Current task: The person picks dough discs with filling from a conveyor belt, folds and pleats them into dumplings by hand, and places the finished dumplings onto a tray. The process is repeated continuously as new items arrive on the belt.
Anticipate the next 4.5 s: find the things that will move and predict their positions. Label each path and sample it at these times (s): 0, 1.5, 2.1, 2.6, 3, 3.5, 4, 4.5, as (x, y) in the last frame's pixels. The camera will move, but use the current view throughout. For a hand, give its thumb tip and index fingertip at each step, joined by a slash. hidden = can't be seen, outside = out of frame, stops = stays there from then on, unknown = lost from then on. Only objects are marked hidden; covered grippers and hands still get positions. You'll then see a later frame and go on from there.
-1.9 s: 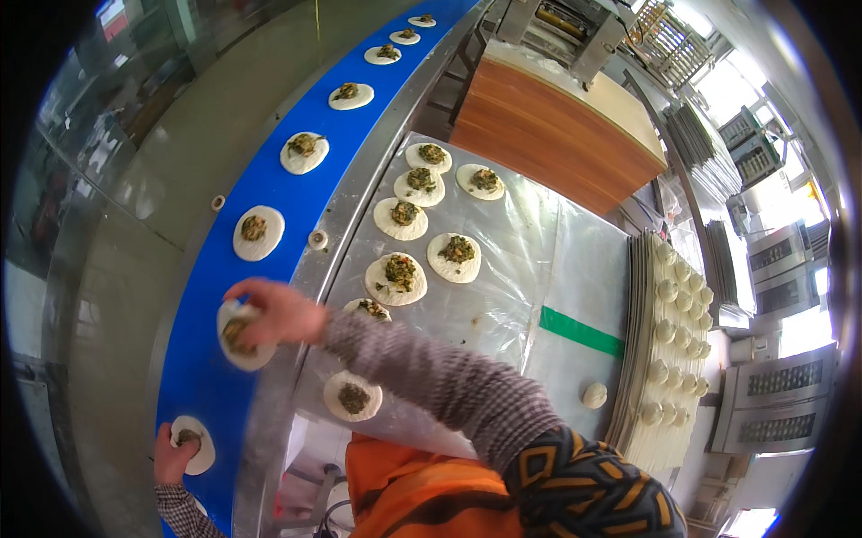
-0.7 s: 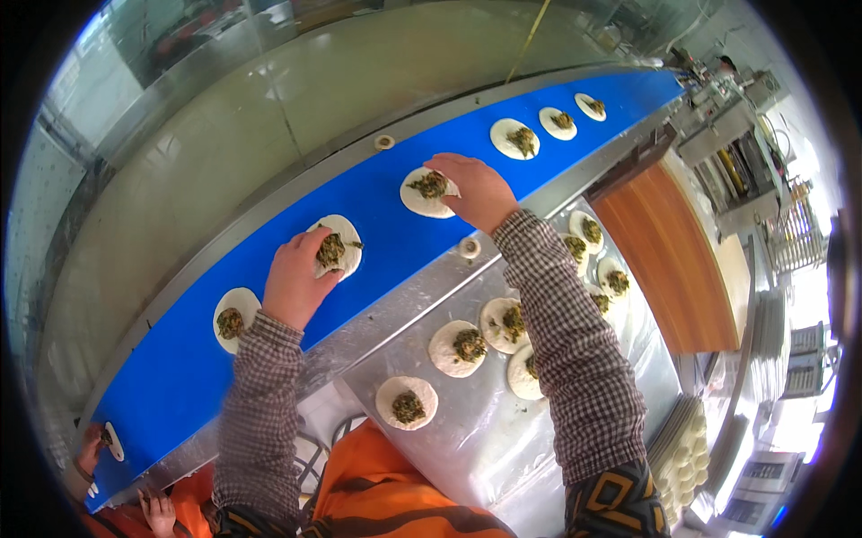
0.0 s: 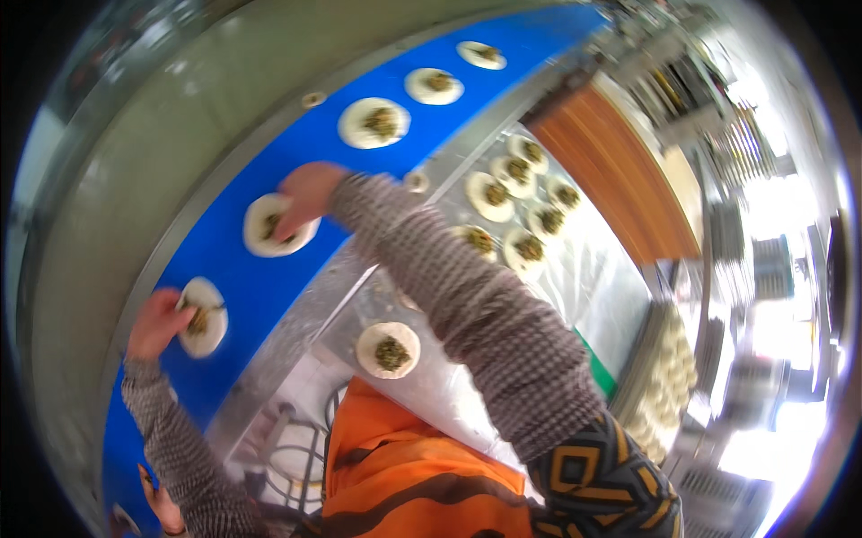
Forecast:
dough disc with filling: (277, 225) (480, 339) stops
dough disc with filling: (201, 317) (446, 384) stops
dough disc with filling: hidden (343, 146) (270, 224) (235, 290) (590, 229) stops
dough disc with filling: hidden (258, 241) (197, 328) (144, 385) (310, 315) (547, 282) (567, 271) (569, 256)
left hand: (190, 314)/(184, 303) (257, 263)/(243, 229) (186, 331)/(168, 307) (141, 374)/(138, 357) (275, 299)/(303, 285) (547, 267)/(546, 260) (574, 264)/(567, 259) (568, 238)/(570, 218)
right hand: (281, 242)/(295, 212) (381, 172)/(368, 138) (265, 228)/(280, 194) (232, 312)/(230, 263) (597, 222)/(592, 211) (608, 226)/(615, 225) (578, 269)/(574, 269) (569, 266)/(567, 267)

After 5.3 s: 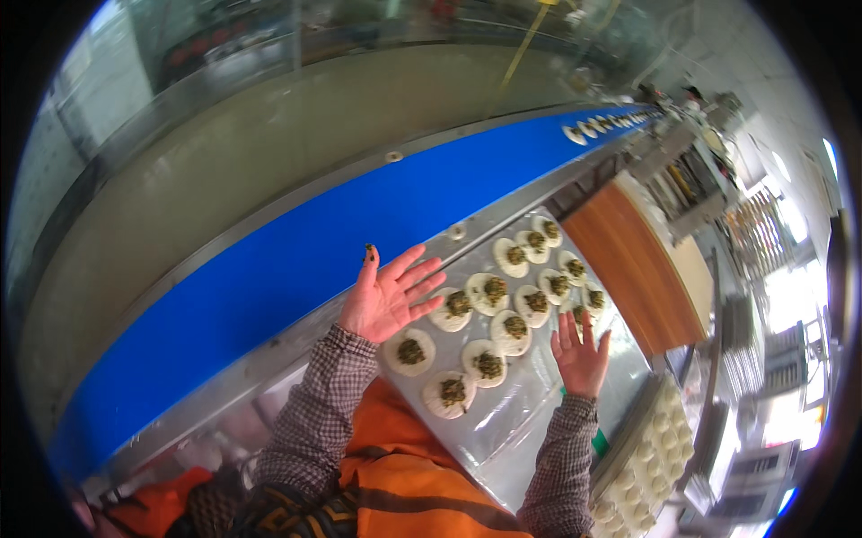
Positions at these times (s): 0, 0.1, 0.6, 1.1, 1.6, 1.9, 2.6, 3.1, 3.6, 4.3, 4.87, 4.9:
dough disc with filling: hidden hidden hidden (617, 143) (617, 143) (617, 143) (499, 152) (456, 179) (543, 256) (565, 341) (557, 343) (557, 343)
dough disc with filling: hidden hidden hidden (608, 152) (608, 152) (608, 152) (499, 143) (422, 197) (335, 245) (535, 385) (529, 381) (529, 381)
dough disc with filling: hidden hidden hidden hidden hidden hidden hidden hidden hidden (514, 167) (454, 179) (449, 181)
left hand: (367, 246)/(424, 248) (345, 265)/(403, 261) (322, 307)/(360, 297) (348, 290)/(369, 292) (427, 248)/(431, 250) (473, 185)/(459, 169) (434, 194)/(429, 181) (373, 219)/(368, 207) (308, 236)/(315, 223) (525, 393)/(532, 378) (450, 184)/(438, 164) (444, 187)/(434, 166)
right hand: (609, 333)/(588, 315) (600, 343)/(579, 324) (584, 375)/(569, 353) (569, 382)/(561, 367) (561, 365)/(559, 354) (567, 292)/(566, 286) (486, 172)/(483, 158) (428, 185)/(442, 184) (505, 254)/(507, 233) (556, 344)/(561, 336) (541, 209)/(543, 192) (530, 194)/(531, 176)

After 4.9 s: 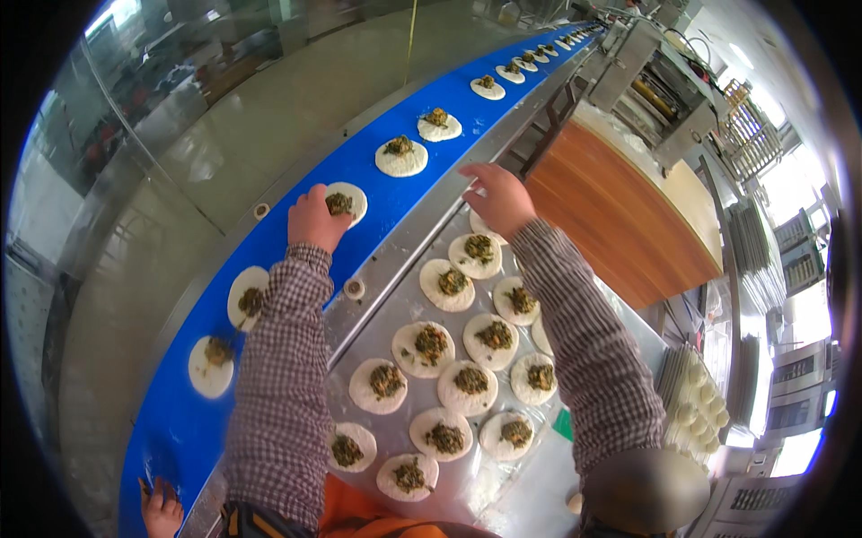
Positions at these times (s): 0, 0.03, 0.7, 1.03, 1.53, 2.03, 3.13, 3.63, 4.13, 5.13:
dough disc with filling: (401, 156) (401, 156) (335, 226) (290, 270) (548, 379) (483, 469) stops
dough disc with filling: (342, 206) (339, 209) (267, 294) (229, 332) (241, 418) (458, 511) stops
dough disc with filling: hidden hidden hidden hidden hidden (412, 202) (276, 285) (241, 345) (205, 397) (595, 307)
dough disc with filling: hidden hidden hidden hidden hidden (340, 253) (226, 361) (196, 413) (166, 455) (574, 377)
left hand: (342, 212)/(320, 191) (338, 217)/(318, 195) (260, 286)/(241, 270) (218, 322)/(213, 308) (223, 414)/(226, 370) (450, 515)/(460, 493) (227, 363)/(214, 343) (193, 410)/(180, 392) (165, 451)/(161, 435) (580, 387)/(582, 367)
right hand: (472, 203)/(468, 178) (451, 186)/(446, 161) (326, 224)/(339, 194) (278, 280)/(289, 251) (528, 383)/(546, 328) (487, 477)/(501, 446) (285, 289)/(284, 264) (244, 351)/(253, 309) (196, 409)/(205, 370) (598, 312)/(601, 306)

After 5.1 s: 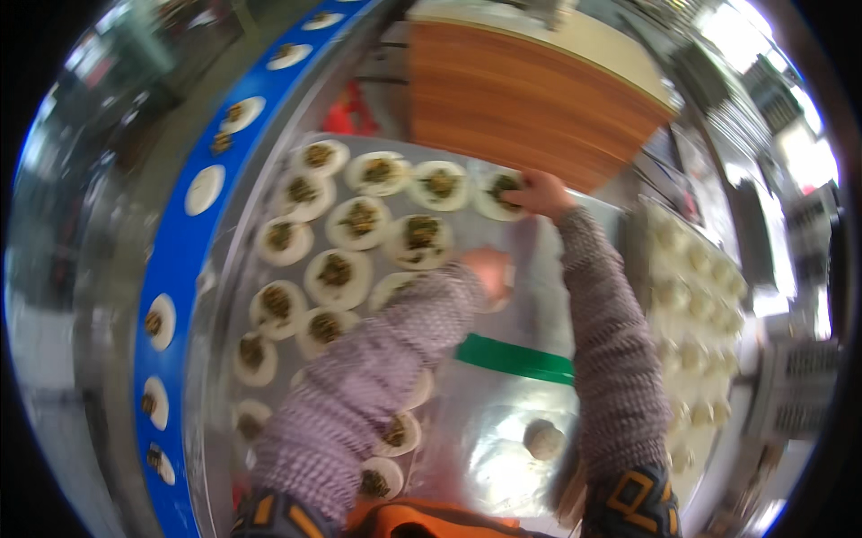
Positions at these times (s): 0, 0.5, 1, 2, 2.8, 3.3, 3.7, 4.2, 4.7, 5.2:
dough disc with filling: (496, 285) (478, 282) (478, 282) (478, 282) (478, 282) (478, 282) (478, 282) (473, 280) (476, 303) (476, 303)
dough disc with filling: (242, 113) (242, 113) (220, 220) (170, 350) (515, 228) (487, 232) (491, 241) stops
dough disc with filling: (205, 190) (205, 190) (205, 190) (163, 443) (480, 400) (476, 378) (473, 382) (466, 379) stops
lump of vegetable filling: (222, 141) (222, 141) (206, 259) (170, 435) (490, 390) (483, 372) (482, 379) (474, 373) stops
dough disc with filling: hidden hidden hidden hidden hidden hidden hidden hidden (157, 266) (167, 310)
left hand: (504, 296)/(505, 270) (236, 226)/(227, 213) (190, 274)/(181, 259) (169, 438)/(167, 423) (486, 393)/(493, 364) (485, 375)/(480, 341) (484, 373)/(479, 346) (460, 326)/(453, 296) (381, 325)/(378, 299) (177, 323)/(155, 306)
right hand: (508, 199)/(515, 190) (429, 149)/(425, 133) (199, 232)/(186, 225) (159, 367)/(152, 332) (521, 225)/(512, 200) (497, 225)/(510, 207) (507, 254)/(523, 237) (494, 292)/(489, 298) (506, 269)/(508, 268) (223, 184)/(213, 163)

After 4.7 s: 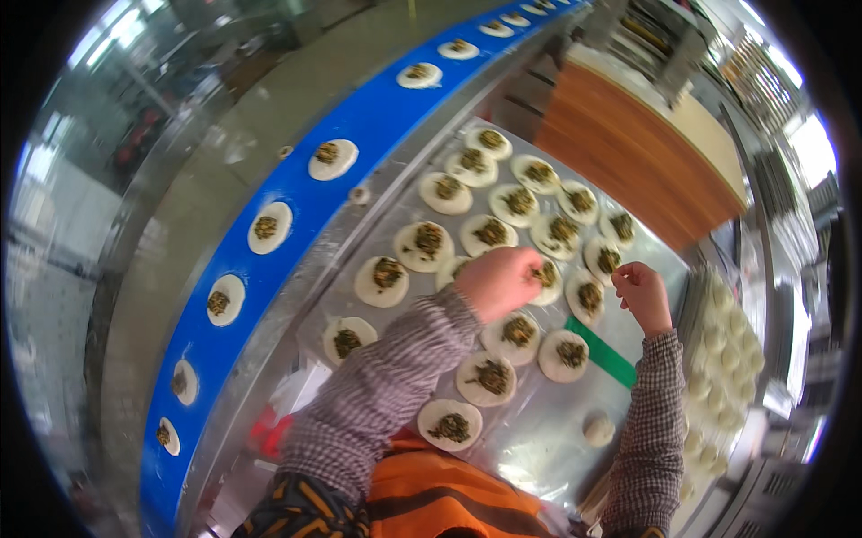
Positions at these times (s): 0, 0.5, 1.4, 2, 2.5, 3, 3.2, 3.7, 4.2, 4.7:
dough disc with filling: (419, 75) (419, 75) (312, 192) (418, 236) (563, 395) (539, 402) stops
dough disc with filling: (333, 157) (292, 209) (222, 323) (217, 358) (507, 440) stops
dough disc with filling: hidden hidden hidden hidden hidden (322, 153) (322, 153) (277, 216) (257, 275) (330, 252)
dough disc with filling: hidden hidden hidden hidden hidden (282, 209) (270, 224) (241, 281) (221, 343) (190, 365)
left hand: (531, 282)/(530, 263) (295, 225)/(276, 201) (211, 325)/(209, 311) (202, 355)/(206, 324) (510, 451)/(526, 429) (439, 356)/(436, 336) (271, 249)/(252, 228) (247, 287)/(236, 275) (215, 345)/(209, 336) (183, 365)/(181, 348)
right hand: (615, 277)/(614, 278) (402, 125)/(396, 104) (304, 191)/(327, 171) (409, 244)/(415, 217) (571, 395)/(572, 366) (575, 355)/(581, 334) (464, 214)/(454, 192) (294, 223)/(292, 206) (254, 285)/(263, 262) (317, 266)/(320, 221)

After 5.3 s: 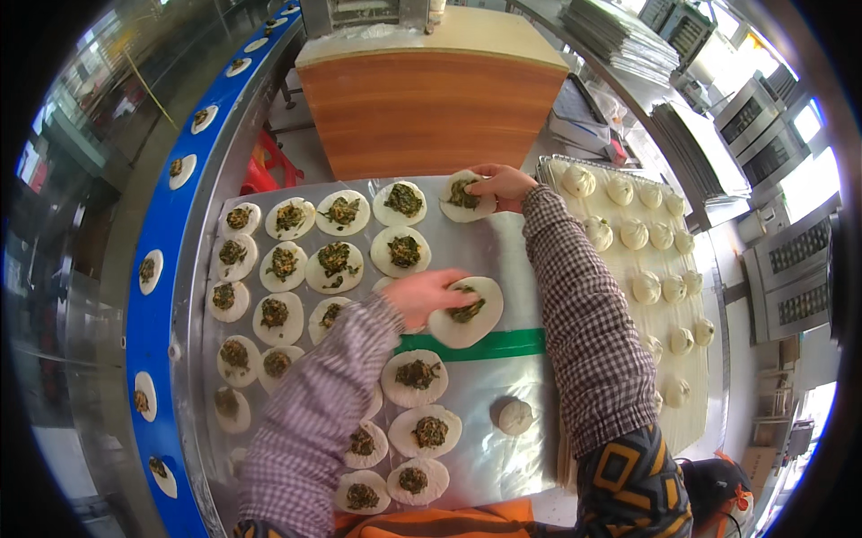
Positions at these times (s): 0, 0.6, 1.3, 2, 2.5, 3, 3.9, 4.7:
dough disc with filling: hidden (140, 193) (133, 332) (149, 415) (170, 471) (184, 411) (463, 243) hidden
dough disc with filling: hidden (136, 252) (161, 429) (185, 507) outside (229, 485) hidden hidden
dough disc with filling: hidden hidden hidden hidden (130, 185) (130, 185) (130, 185) (143, 330)
left hand: (477, 295)/(481, 286) (374, 294)/(364, 270) (167, 432)/(151, 426) (193, 515)/(183, 509) outside (210, 488)/(208, 463) (502, 364)/(505, 331) (133, 345)/(124, 337)
right hand: (464, 188)/(461, 177) (450, 159)/(451, 155) (159, 303)/(143, 300) (171, 410)/(172, 387) (174, 472)/(173, 461) (203, 390)/(196, 350) (488, 226)/(488, 214) (174, 229)/(171, 215)

